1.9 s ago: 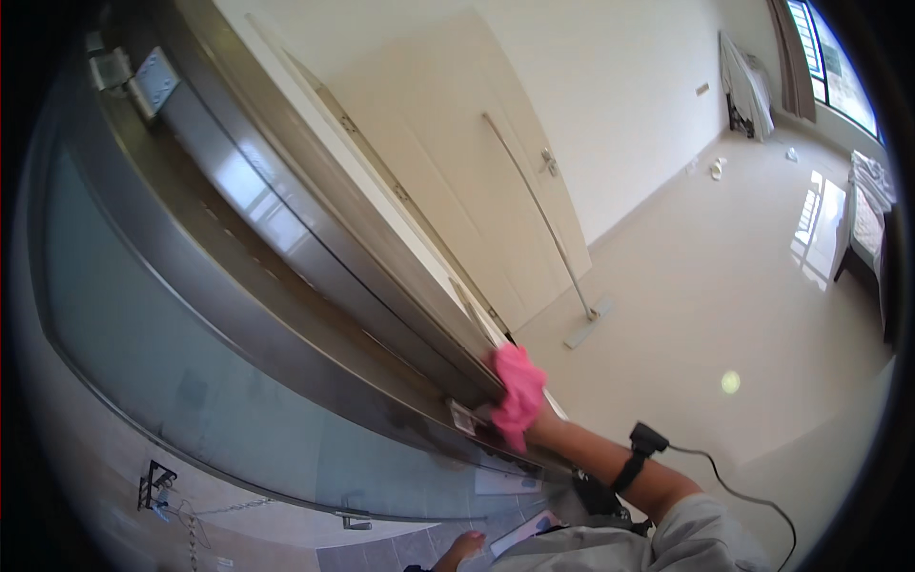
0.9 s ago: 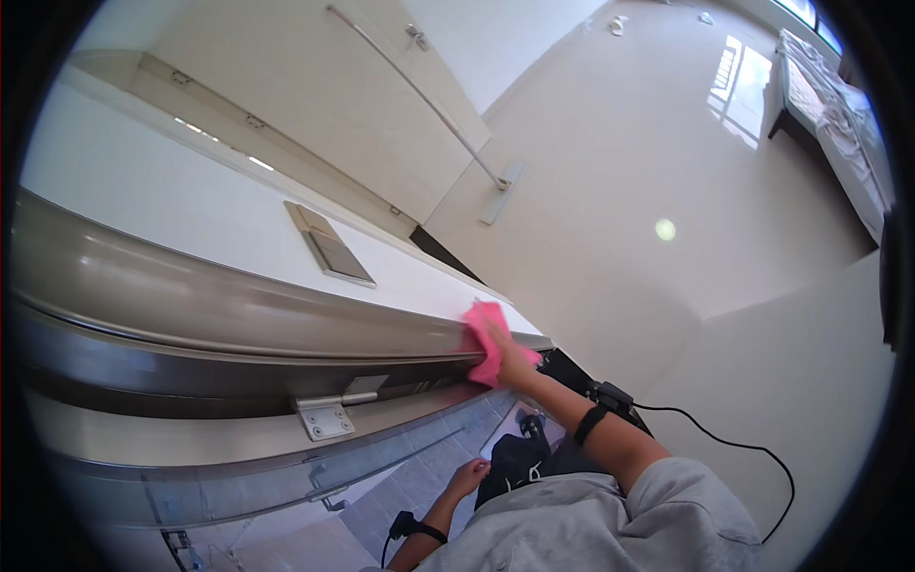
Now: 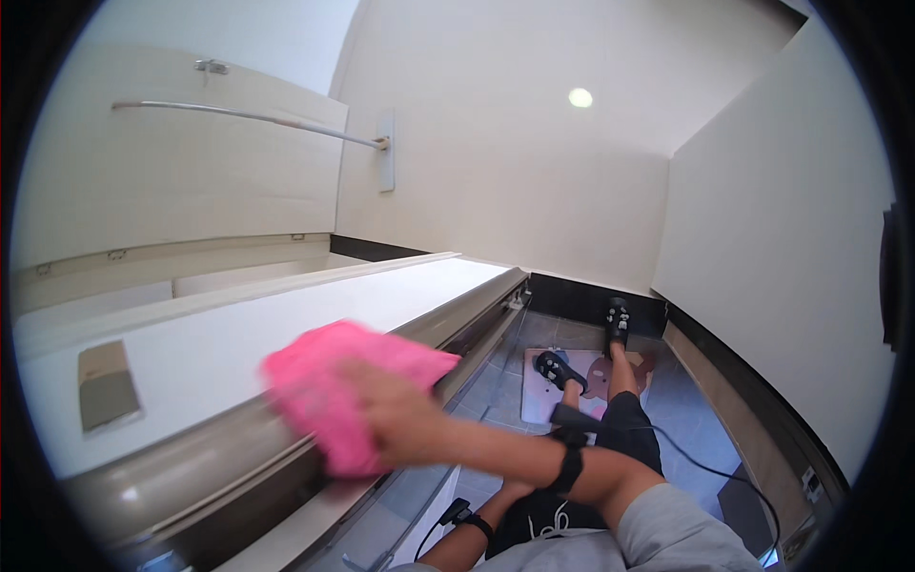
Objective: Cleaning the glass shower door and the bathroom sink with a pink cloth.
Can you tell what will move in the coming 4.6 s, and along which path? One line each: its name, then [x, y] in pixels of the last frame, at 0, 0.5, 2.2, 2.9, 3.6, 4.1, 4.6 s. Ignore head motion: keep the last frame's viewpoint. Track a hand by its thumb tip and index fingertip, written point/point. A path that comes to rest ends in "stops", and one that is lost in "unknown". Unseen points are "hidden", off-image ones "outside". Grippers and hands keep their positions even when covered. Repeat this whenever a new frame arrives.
pink cloth: [343, 389] [510, 297] [495, 296] [530, 295] [530, 298] [504, 334] [453, 398]
left hand: [547, 474]/[543, 457] [568, 475]/[560, 452] [554, 458]/[543, 435] [564, 463]/[555, 440] [561, 460]/[553, 438] [561, 463]/[551, 444] [558, 415]/[554, 405]
right hand: [354, 444]/[320, 396] [490, 316]/[495, 288] [478, 313]/[500, 285] [516, 304]/[515, 296] [512, 310]/[518, 291] [491, 340]/[486, 340] [475, 415]/[465, 398]

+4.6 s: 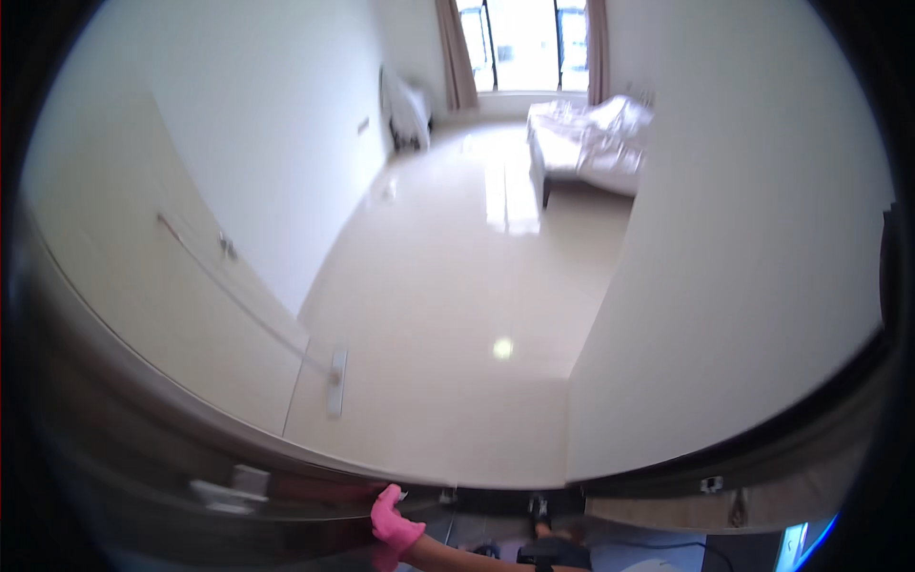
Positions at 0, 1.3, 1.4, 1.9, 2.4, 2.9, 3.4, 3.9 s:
pink cloth: [392, 523] [681, 560] [692, 510] [855, 398] hidden hidden hidden hidden
left hand: [485, 568]/[480, 563] [675, 527]/[686, 487] [700, 502]/[705, 468] unknown
right hand: [409, 536]/[401, 525] outside/[734, 558] unknown

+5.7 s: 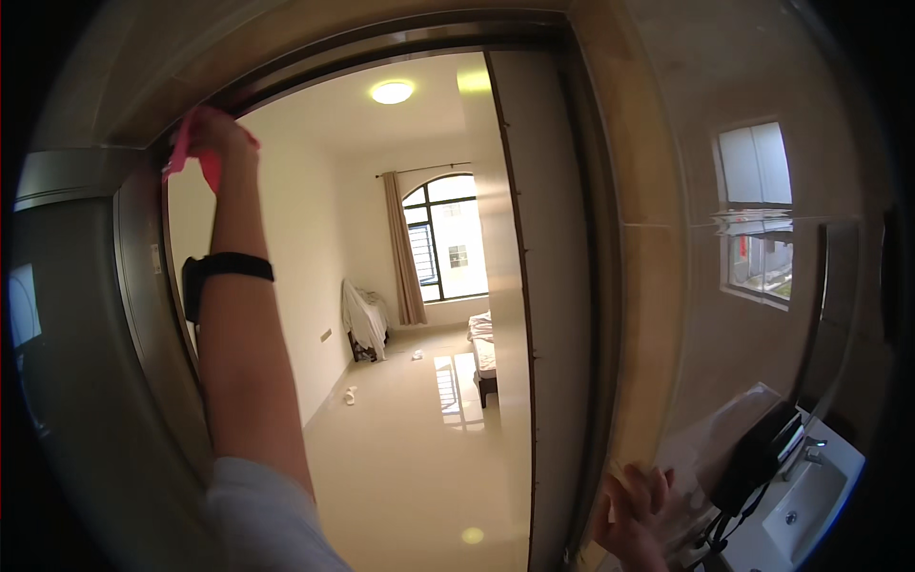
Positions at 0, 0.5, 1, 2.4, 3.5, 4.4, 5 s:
pink cloth: [200, 143] [464, 88] [540, 177] [610, 507] outside [574, 547] outside
left hand: [241, 117]/[234, 139] [476, 63]/[492, 75] [583, 149]/[582, 135] [625, 521]/[615, 492] outside/[592, 567] outside outside
right hand: [624, 502]/[622, 484] [610, 500]/[607, 475] [608, 496]/[603, 471] [628, 489]/[669, 448] [640, 486]/[648, 449] outside/[561, 559] outside

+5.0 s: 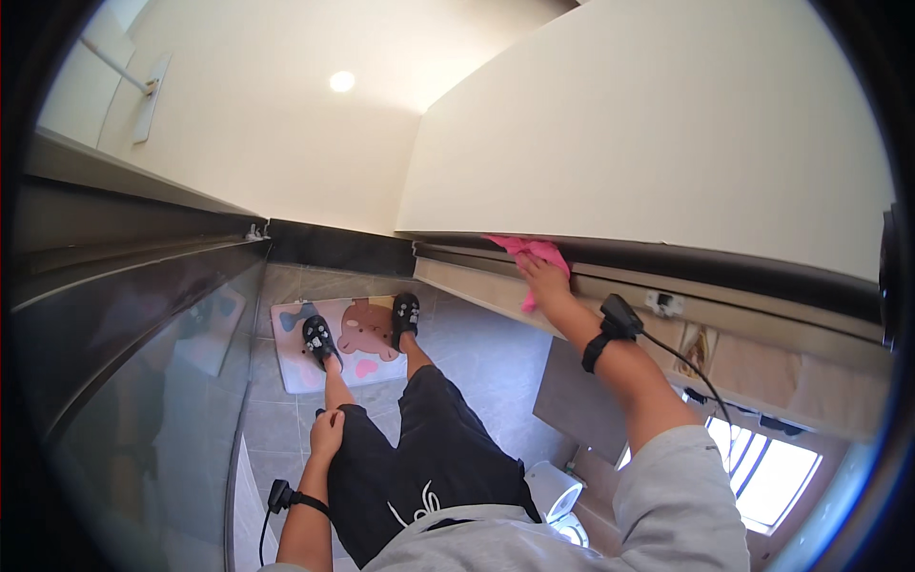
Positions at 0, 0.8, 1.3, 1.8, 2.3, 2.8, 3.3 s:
pink cloth: [532, 257] [428, 246] [418, 244] [416, 265] [416, 282] [487, 298] [509, 412]
left hand: [338, 416]/[336, 416] [382, 436]/[352, 424] [378, 417]/[350, 405] [379, 415]/[351, 404] [370, 428]/[343, 417] [339, 407]/[321, 395] [461, 401]/[476, 380]
right hand: [529, 285]/[516, 265] [427, 268]/[419, 259] [419, 264]/[411, 252] [416, 283]/[416, 278] [423, 296]/[420, 290] [481, 325]/[480, 312] [580, 374]/[535, 378]

